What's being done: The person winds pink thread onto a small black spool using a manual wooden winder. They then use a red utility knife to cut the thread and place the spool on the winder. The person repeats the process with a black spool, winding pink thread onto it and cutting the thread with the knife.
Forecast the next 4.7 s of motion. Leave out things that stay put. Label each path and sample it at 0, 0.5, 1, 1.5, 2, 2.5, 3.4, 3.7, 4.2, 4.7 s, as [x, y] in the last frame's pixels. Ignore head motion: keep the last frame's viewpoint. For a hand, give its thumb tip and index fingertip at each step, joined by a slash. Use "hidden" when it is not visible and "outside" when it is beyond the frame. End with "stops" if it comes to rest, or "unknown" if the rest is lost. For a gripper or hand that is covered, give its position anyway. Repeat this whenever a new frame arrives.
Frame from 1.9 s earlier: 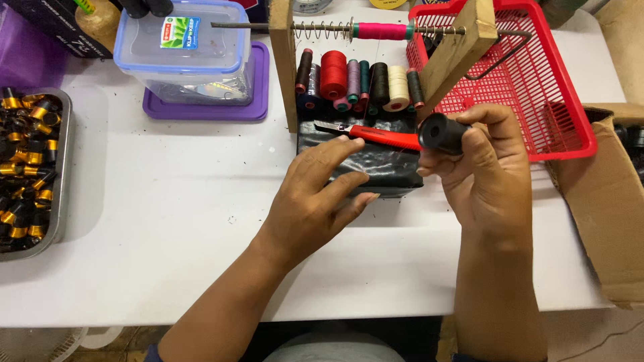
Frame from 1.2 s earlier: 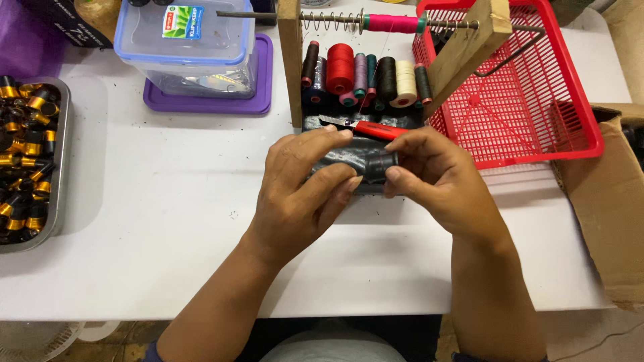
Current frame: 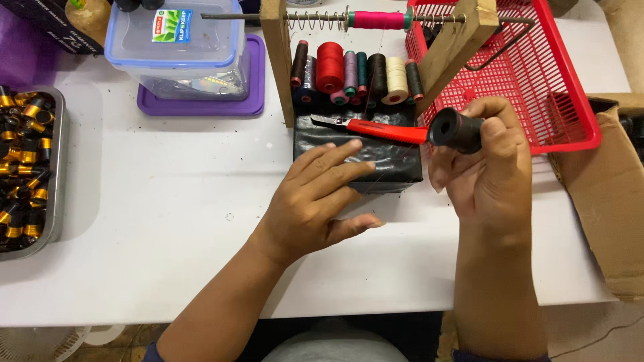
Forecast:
small black spool: [455, 131] [444, 120] [384, 153] [360, 192] [365, 204] [462, 166] [406, 132] [372, 163] [356, 188] [377, 207]
left hand: [382, 223]/[353, 202] [373, 205]/[359, 201] [341, 193]/[342, 192] [313, 158]/[318, 163] [317, 153]/[320, 159] [363, 201]/[347, 170] [353, 191]/[355, 192] [329, 176]/[330, 179] [319, 163]/[320, 163] [326, 160]/[325, 164]
right hand: [491, 121]/[470, 120] [470, 111]/[462, 114] [394, 149]/[397, 142] [368, 198]/[370, 179] [374, 219]/[372, 193] [491, 171]/[481, 146] [417, 132]/[422, 119] [379, 174]/[383, 151] [367, 195]/[364, 178] [394, 212]/[388, 190]

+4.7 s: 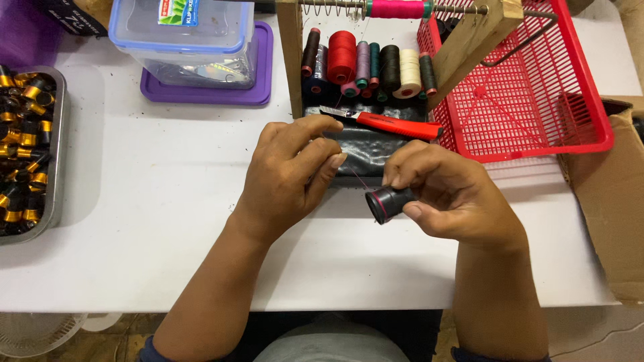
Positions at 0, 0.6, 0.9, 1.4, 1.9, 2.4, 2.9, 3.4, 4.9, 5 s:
small black spool: [389, 202] [461, 127] [444, 120] [405, 137] [371, 178] [379, 194] [461, 159] [447, 119] [378, 190] [383, 193]
left hand: [339, 153]/[336, 157] [371, 195]/[369, 172] [376, 204]/[373, 190] [361, 196]/[361, 192] [336, 164]/[332, 165] [338, 158]/[336, 157] [358, 180]/[361, 147] [376, 207]/[376, 202] [330, 150]/[330, 149] [331, 151]/[333, 149]
right hand: [406, 209]/[401, 186] [487, 127]/[483, 114] [467, 117]/[463, 109] [414, 137]/[418, 125] [381, 189]/[381, 166] [390, 207]/[388, 184] [486, 164]/[481, 140] [468, 117]/[466, 107] [389, 203]/[379, 172] [394, 206]/[385, 173]

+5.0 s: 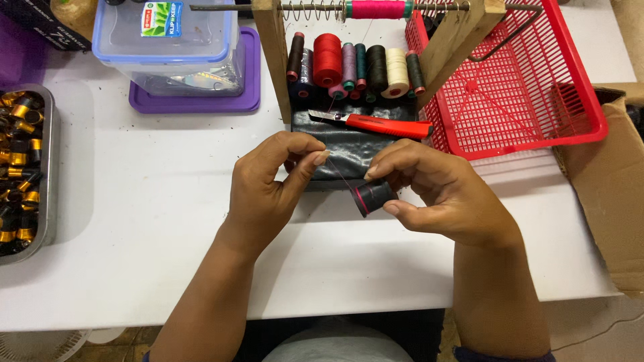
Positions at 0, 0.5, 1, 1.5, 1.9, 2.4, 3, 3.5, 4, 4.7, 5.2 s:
small black spool: [373, 196] [454, 161] [416, 127] [370, 178] [369, 196] [420, 205] [447, 122] [401, 135] [366, 179] [371, 189] [397, 190]
left hand: [319, 156]/[321, 154] [357, 196]/[361, 161] [365, 225]/[367, 222] [327, 185]/[330, 191] [320, 163]/[322, 165] [342, 174]/[342, 174] [366, 227]/[374, 204] [355, 233]/[366, 228] [319, 177]/[320, 185] [319, 153]/[320, 164] [335, 164]/[333, 169]
right hand: [385, 208]/[375, 176] [483, 166]/[468, 138] [433, 127]/[432, 115] [379, 186]/[374, 163] [381, 207]/[371, 179] [446, 214]/[432, 183] [469, 125]/[468, 109] [411, 141]/[414, 122] [376, 186]/[368, 160] [382, 198]/[373, 177] [418, 194]/[413, 172]

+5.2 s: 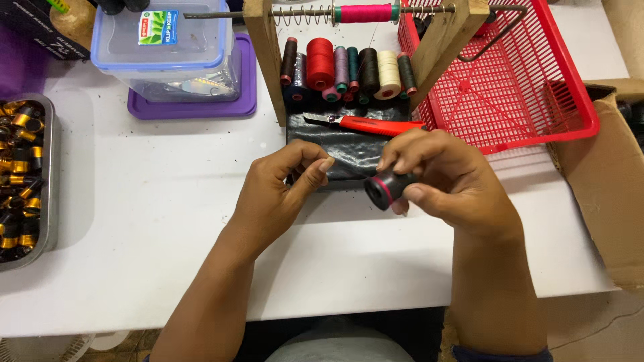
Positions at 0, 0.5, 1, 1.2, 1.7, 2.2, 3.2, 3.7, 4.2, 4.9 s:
small black spool: [388, 188] [440, 122] [402, 126] [380, 146] [365, 173] [367, 192] [432, 128] [384, 149] [363, 184] [369, 203]
left hand: [328, 165]/[327, 170] [358, 217]/[366, 194] [357, 233]/[364, 225] [339, 218]/[341, 219] [300, 170]/[300, 174] [300, 150]/[301, 157] [360, 224]/[372, 194] [349, 233]/[356, 230] [301, 171]/[303, 178] [309, 156]/[311, 162]
right hand: [408, 192]/[404, 171] [464, 121]/[462, 109] [412, 128]/[417, 114] [386, 151]/[391, 132] [371, 180]/[369, 161] [377, 197]/[372, 179] [457, 122]/[452, 116] [390, 147]/[394, 134] [370, 188]/[367, 169] [379, 210]/[377, 191]

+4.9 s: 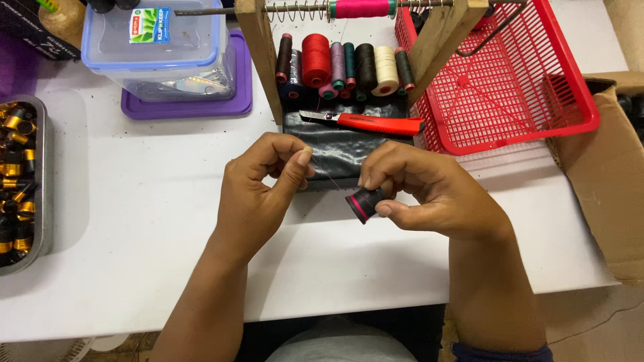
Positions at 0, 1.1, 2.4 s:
small black spool: [367, 202] [406, 123] [368, 202]
left hand: [306, 156]/[308, 161] [360, 233]/[369, 218] [314, 160]/[316, 166]
right hand: [378, 209]/[376, 190] [420, 122]/[423, 112] [382, 210]/[376, 186]

